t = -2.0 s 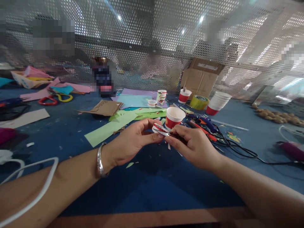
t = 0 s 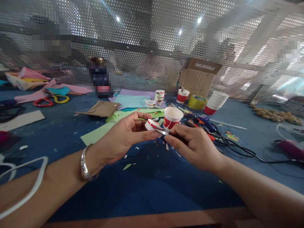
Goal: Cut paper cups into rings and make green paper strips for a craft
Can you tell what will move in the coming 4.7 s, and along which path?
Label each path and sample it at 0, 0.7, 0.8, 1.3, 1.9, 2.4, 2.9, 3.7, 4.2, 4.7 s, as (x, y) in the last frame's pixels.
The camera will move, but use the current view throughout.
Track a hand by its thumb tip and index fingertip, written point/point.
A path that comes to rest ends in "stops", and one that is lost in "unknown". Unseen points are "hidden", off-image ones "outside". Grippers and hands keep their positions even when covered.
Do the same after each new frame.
left hand: (160, 134)/(154, 119) (160, 134)/(150, 120) (161, 135)/(150, 121) (162, 137)/(151, 122) (162, 137)/(150, 122) (163, 138)/(150, 123) (165, 139)/(152, 124) (162, 136)/(157, 121) (161, 135)/(157, 124) (160, 134)/(153, 121)
right hand: (166, 138)/(176, 146) (165, 138)/(175, 146) (164, 138)/(175, 146) (164, 140)/(175, 147) (164, 141)/(176, 148) (160, 139)/(172, 147) (162, 139)/(175, 148) (163, 138)/(176, 148) stops

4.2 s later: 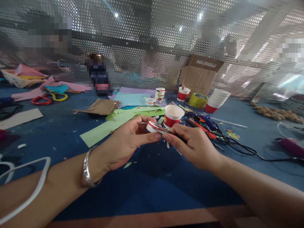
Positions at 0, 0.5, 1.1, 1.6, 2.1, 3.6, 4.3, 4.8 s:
cut-off red and white paper cup base: (154, 128) (153, 126) (153, 126) (153, 126) (154, 127) (133, 108) (138, 112) (154, 121)
small dark-handled snips: (170, 132) (169, 132) (170, 132) (170, 132) (170, 133) (164, 145) (167, 153) (167, 153)
scissors with red and yellow handles: hidden hidden hidden hidden hidden (196, 134) (194, 138) (220, 139)
left hand: (162, 134)/(158, 122) (161, 132)/(153, 119) (160, 132)/(155, 119) (163, 131)/(157, 119) (163, 133)/(158, 121) (137, 104)/(134, 103) (144, 108)/(138, 106) (158, 122)/(156, 120)
right hand: (164, 135)/(176, 145) (164, 135)/(176, 144) (165, 136)/(177, 146) (165, 136)/(176, 145) (165, 136)/(176, 147) (164, 147)/(168, 146) (198, 142)/(200, 144) (222, 151)/(217, 146)

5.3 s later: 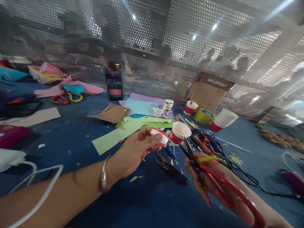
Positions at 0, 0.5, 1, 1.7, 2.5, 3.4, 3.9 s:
cut-off red and white paper cup base: (160, 136) (162, 138) (161, 137) (160, 136) (166, 151) (165, 149) (166, 144)
scissors with red and yellow handles: (199, 166) (190, 163) (193, 166) (192, 164) (185, 164) (183, 166) (197, 156)
left hand: (163, 134)/(158, 135) (168, 139)/(163, 135) (166, 140)/(161, 134) (166, 140)/(161, 132) (177, 163)/(170, 148) (175, 161)/(165, 144) (173, 156)/(165, 138)
right hand: (232, 213)/(190, 164) (183, 180)/(181, 162) (187, 181)/(184, 163) (186, 178)/(184, 161) (179, 176)/(179, 168) (181, 171)/(178, 168) (185, 157)/(188, 156)

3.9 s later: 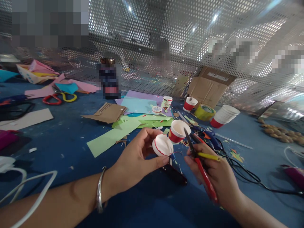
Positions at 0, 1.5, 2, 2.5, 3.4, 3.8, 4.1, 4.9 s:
scissors with red and yellow handles: (197, 158) (187, 163) (181, 166) (183, 168) (182, 171) stops
left hand: (171, 158)/(163, 139) (168, 152)/(158, 132) (172, 157)/(161, 139) (174, 158)/(161, 141) (163, 148)/(160, 136) (164, 155)/(163, 138) (163, 157)/(159, 140) (165, 151)/(159, 138)
right hand: (184, 158)/(187, 156) (176, 181)/(178, 155) (171, 184)/(175, 163) (173, 174)/(177, 170) (172, 177)/(181, 178) (173, 180)/(178, 175) (174, 179)/(176, 173) (174, 176)/(179, 177)

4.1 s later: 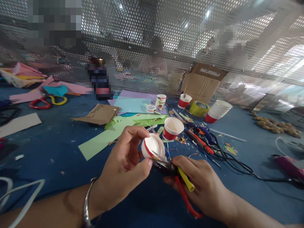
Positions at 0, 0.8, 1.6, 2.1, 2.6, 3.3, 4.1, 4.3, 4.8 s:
scissors with red and yellow handles: (174, 171) (175, 169) (178, 168) (177, 166) stops
left hand: (154, 156)/(148, 139) (157, 150)/(150, 137) (161, 149)/(147, 127) (161, 150)/(147, 136) (159, 149)/(149, 142) (159, 150)/(150, 145) (163, 154)/(152, 148) (164, 156)/(152, 149) (161, 149)/(148, 141)
right hand: (168, 177)/(170, 170) (167, 174)/(173, 174) (169, 169)/(176, 172) (170, 167)/(180, 174) (168, 167)/(180, 174) (166, 168)/(174, 166) (168, 168)/(176, 171) stops

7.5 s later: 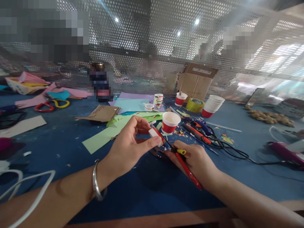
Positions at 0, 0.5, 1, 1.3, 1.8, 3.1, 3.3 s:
cut-off red and white paper cup base: (156, 136) (156, 136) (157, 139) (159, 140) (153, 139) (151, 130) (150, 129)
scissors with red and yellow handles: (175, 151) (175, 152) (175, 151) (176, 152) (185, 141) (188, 140) (190, 139)
left hand: (162, 137)/(148, 128) (162, 138)/(150, 127) (163, 138)/(150, 128) (164, 140)/(151, 129) (150, 148)/(161, 134) (146, 121)/(153, 123) (145, 120)/(153, 125)
right hand: (168, 153)/(178, 158) (169, 152)/(178, 159) (166, 156)/(178, 159) (168, 153)/(181, 159) (175, 141)/(185, 146) (176, 151)/(179, 146) (183, 150)/(179, 144)

